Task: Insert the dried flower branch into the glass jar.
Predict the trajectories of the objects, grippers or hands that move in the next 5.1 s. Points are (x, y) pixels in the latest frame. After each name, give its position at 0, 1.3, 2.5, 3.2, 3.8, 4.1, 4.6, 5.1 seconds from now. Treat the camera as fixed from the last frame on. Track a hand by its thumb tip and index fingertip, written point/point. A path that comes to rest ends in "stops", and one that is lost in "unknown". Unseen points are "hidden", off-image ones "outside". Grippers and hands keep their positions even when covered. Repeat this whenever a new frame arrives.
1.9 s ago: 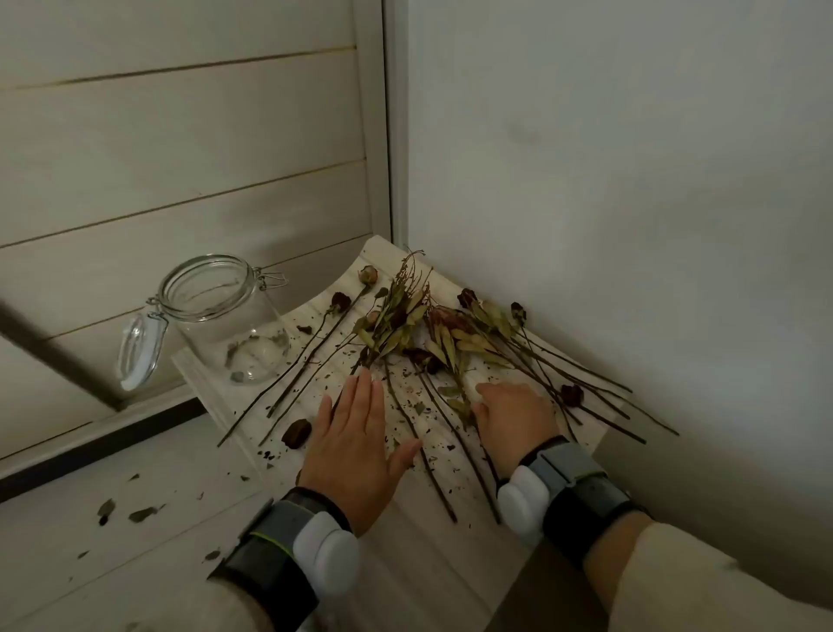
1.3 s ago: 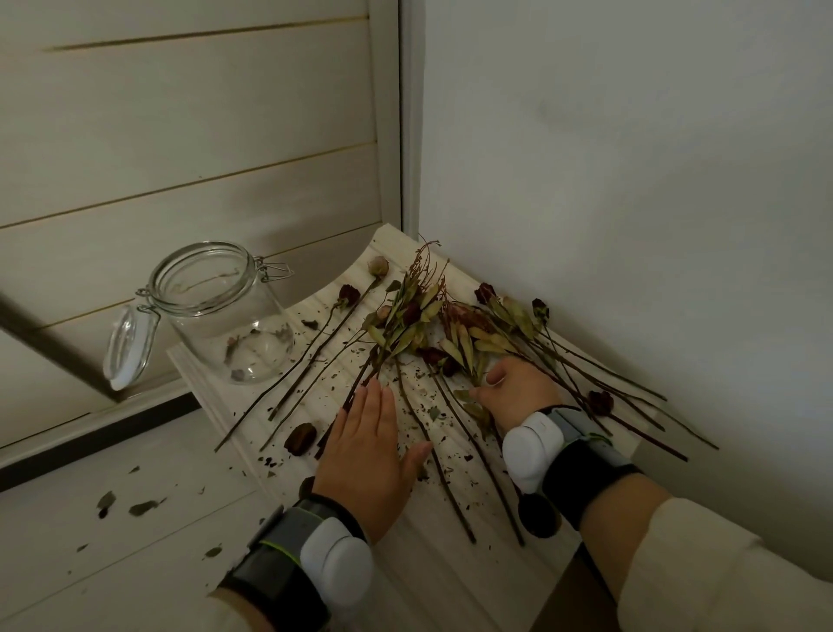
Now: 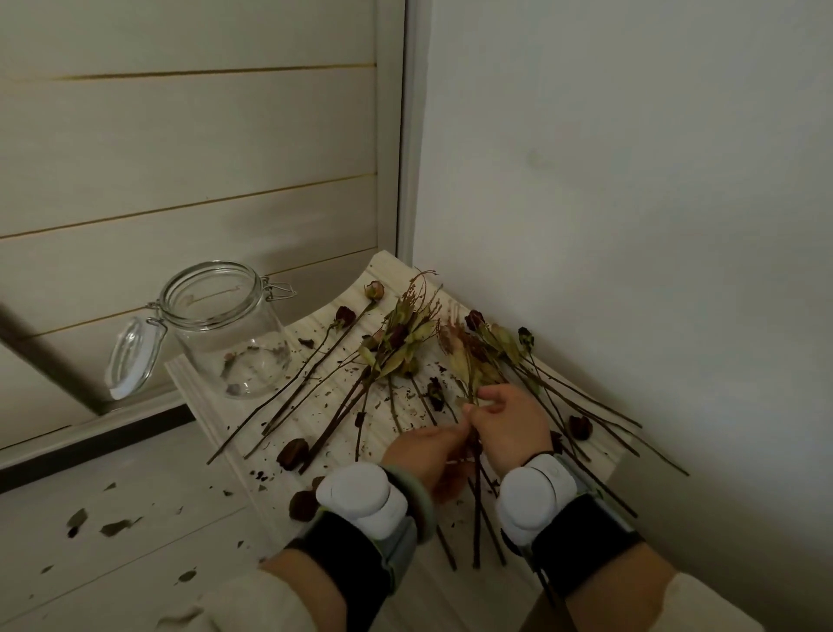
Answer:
dark red dried rose: (466, 463) (326, 255) (129, 196) (204, 289) (196, 295) (206, 290) stops
left hand: (471, 417)/(477, 441) (335, 254)/(347, 254) (132, 210)/(139, 205) (204, 286)/(201, 291) (203, 263)/(200, 282) (240, 264)/(249, 280) (351, 335)/(357, 336) (325, 384)/(331, 380)
right hand: (466, 400)/(477, 386) (470, 405)/(475, 398) (309, 308)/(312, 298) (327, 325)/(330, 315) (373, 333)/(370, 324) (384, 325)/(384, 310) (463, 343)/(461, 328) (483, 387)/(480, 375)

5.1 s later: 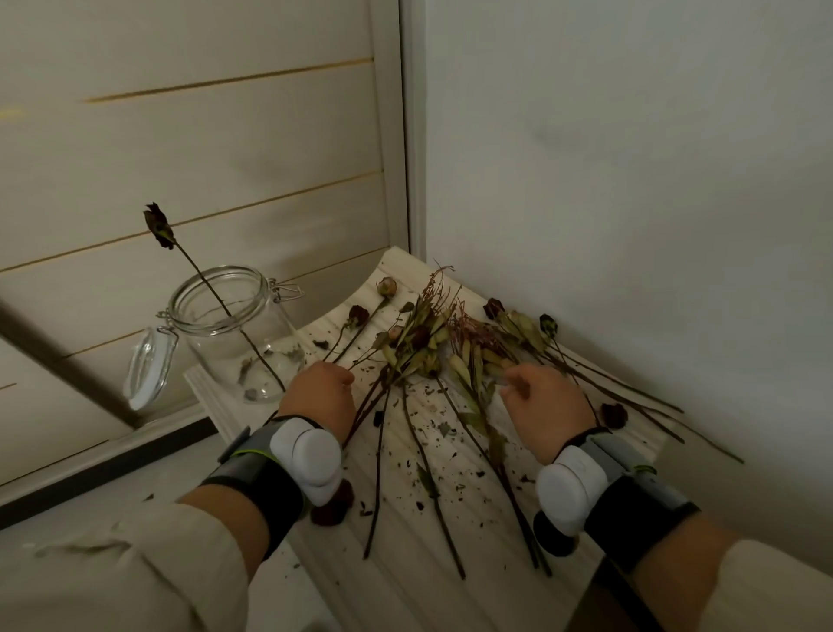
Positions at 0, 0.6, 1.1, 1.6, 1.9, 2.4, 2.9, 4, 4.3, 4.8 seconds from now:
thin twig with small round leaves: hidden hidden hidden hidden hidden (419, 354) (425, 355) (456, 252) (429, 186) (314, 76)
red-tipped branch with long green leaves: (394, 365) (394, 365) (402, 358) (399, 352) (399, 352) (407, 369) (415, 373) (407, 390) stops
yellowish dried bud on thin stem: (342, 375) (344, 375) (349, 362) (341, 353) (348, 356) (380, 386) (406, 404) stops
left hand: (340, 382)/(346, 378) (337, 374)/(339, 356) (347, 354)/(353, 341) (341, 340)/(344, 326) (350, 340)/(355, 329) (375, 377)/(377, 363) (387, 370)/(386, 360) (405, 411)/(397, 409) (395, 410)/(390, 401) (318, 342)/(332, 341)
right hand: (505, 375)/(502, 363) (482, 402)/(488, 390) (481, 401)/(485, 390) (469, 374)/(467, 372) (443, 334)/(436, 346) (419, 306)/(427, 326) (428, 330)/(435, 326) (465, 197)/(475, 197) (455, 95)/(459, 105) outside

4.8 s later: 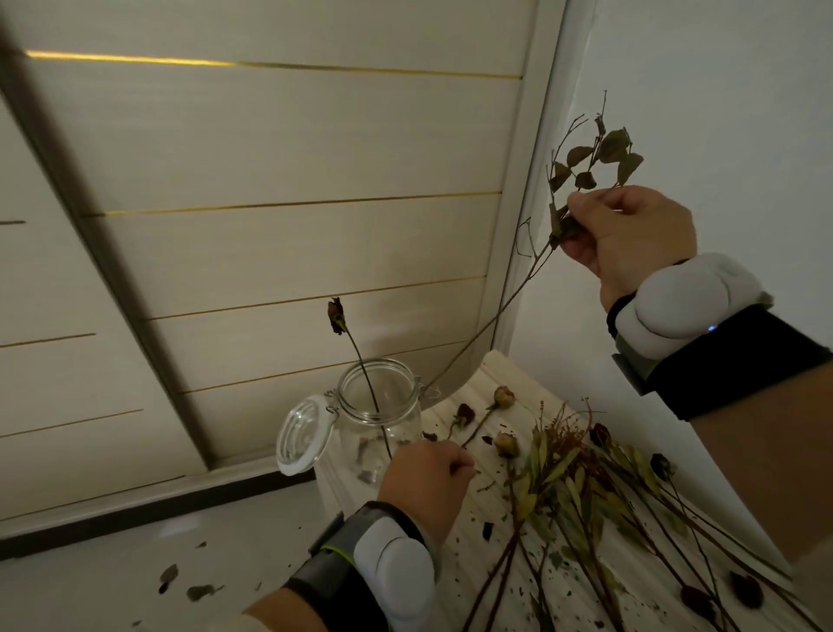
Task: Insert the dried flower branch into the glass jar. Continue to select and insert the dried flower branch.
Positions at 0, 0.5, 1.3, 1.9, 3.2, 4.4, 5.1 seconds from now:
thin twig with small round leaves: (541, 261) (429, 286) (401, 349) (396, 360) stops
red-tipped branch with long green leaves: (523, 511) (523, 511) hidden hidden (526, 509) (544, 411) (463, 308)
left hand: (468, 452)/(473, 450) (389, 410)/(399, 402) (367, 396)/(378, 379) (375, 393)/(383, 384) (516, 517)/(503, 496) (516, 455)/(514, 443) (444, 362)/(448, 354)
right hand: (572, 192)/(575, 201) (441, 237)/(439, 240) (400, 317)/(404, 319) (445, 332)/(452, 330) (584, 509)/(581, 500) (569, 504)/(569, 497) (505, 416)/(506, 392)

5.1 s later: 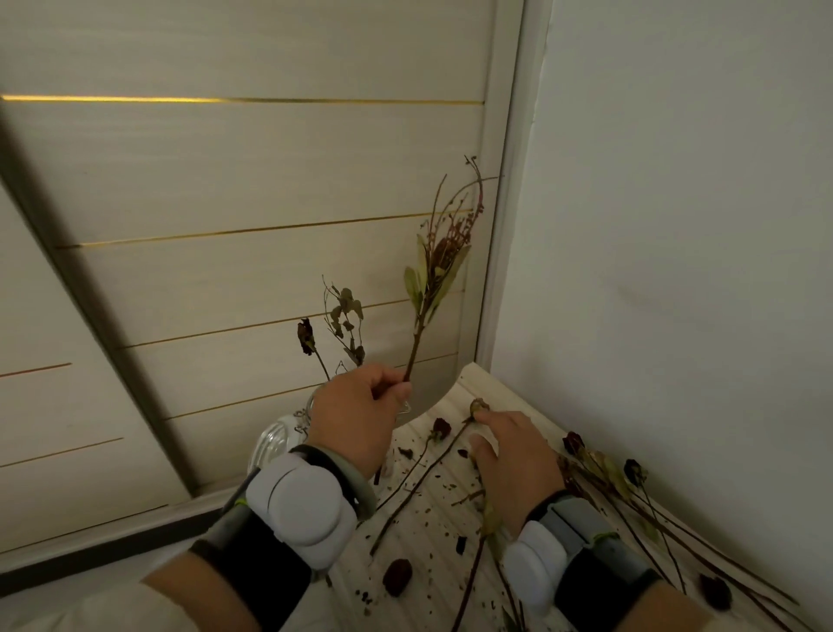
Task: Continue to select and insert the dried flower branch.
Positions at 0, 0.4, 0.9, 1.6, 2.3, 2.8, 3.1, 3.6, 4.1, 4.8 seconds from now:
red-tipped branch with long green leaves: (420, 326) (350, 281) (311, 298) (309, 346) (331, 384) (341, 376) (337, 370) (323, 372) (326, 370) (328, 383)
left hand: (404, 379)/(409, 371) (351, 332)/(353, 329) (324, 350)/(322, 345) (317, 380)/(312, 379) (321, 393)/(315, 388) (368, 369)/(308, 347) (355, 372)/(345, 360) (341, 380)/(352, 363) (336, 366)/(331, 356) (322, 389)/(318, 363)
right hand: (471, 430)/(473, 406) (419, 412)/(418, 383) (370, 436)/(363, 392) (371, 435)/(364, 395) (371, 436)/(363, 397) (367, 431)/(363, 402) (370, 437)/(365, 401) (381, 388)/(389, 368) (377, 388)/(384, 380) (439, 391)/(438, 387)

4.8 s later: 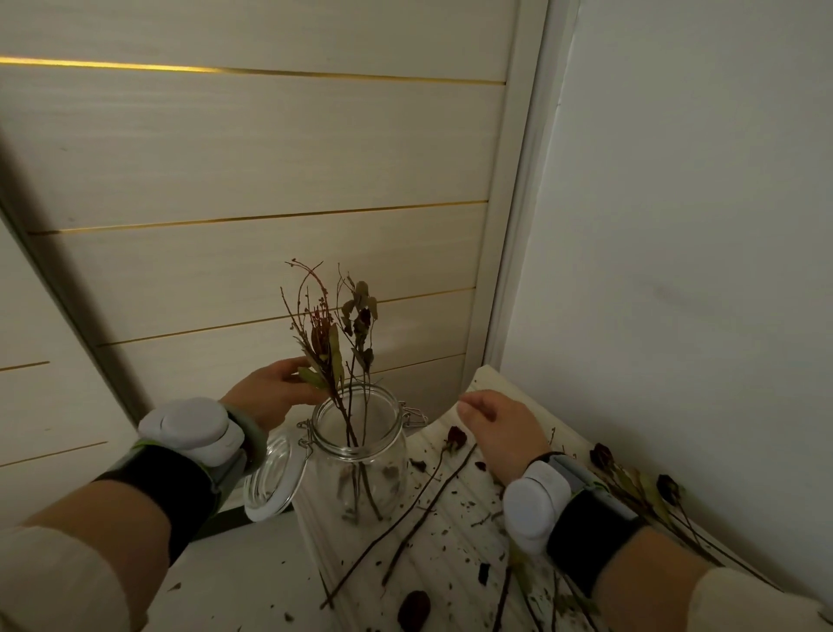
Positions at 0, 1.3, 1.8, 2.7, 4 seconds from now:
pale pink dried rose on thick stem: (442, 486) (442, 486) (442, 486) (442, 486) (463, 517)
left hand: (327, 396)/(322, 365) (488, 398)/(489, 377) (473, 465)/(464, 434) (446, 498)/(437, 479) (460, 520)/(461, 515)
right hand: (460, 400)/(456, 394) (624, 439)/(606, 423) (624, 470)/(614, 457) (583, 498)/(571, 481) (569, 499)/(557, 482)

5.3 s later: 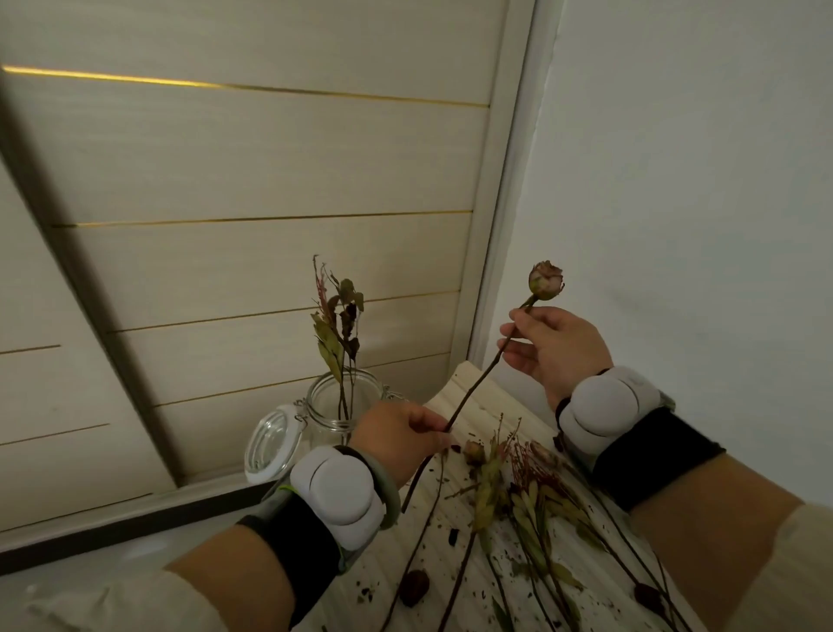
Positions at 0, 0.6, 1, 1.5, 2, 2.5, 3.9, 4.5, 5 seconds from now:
pale pink dried rose on thick stem: (476, 383) (425, 281) (385, 287) (370, 348) (370, 377) (371, 378) (360, 379) stops
left hand: (449, 431)/(452, 421) (353, 381)/(360, 375) (312, 386)/(323, 380) (314, 386)/(310, 366) (313, 383)/(314, 368) (314, 383)/(314, 368) (357, 378)/(344, 357) (471, 418)/(461, 394) (490, 517)/(472, 491)
right hand: (517, 312)/(509, 313) (480, 214)/(470, 215) (425, 230)/(416, 232) (395, 302)/(390, 305) (384, 335)/(382, 336) (379, 364)/(381, 363) (495, 363)/(487, 365) (604, 419)/(595, 415) (646, 494)/(636, 485)

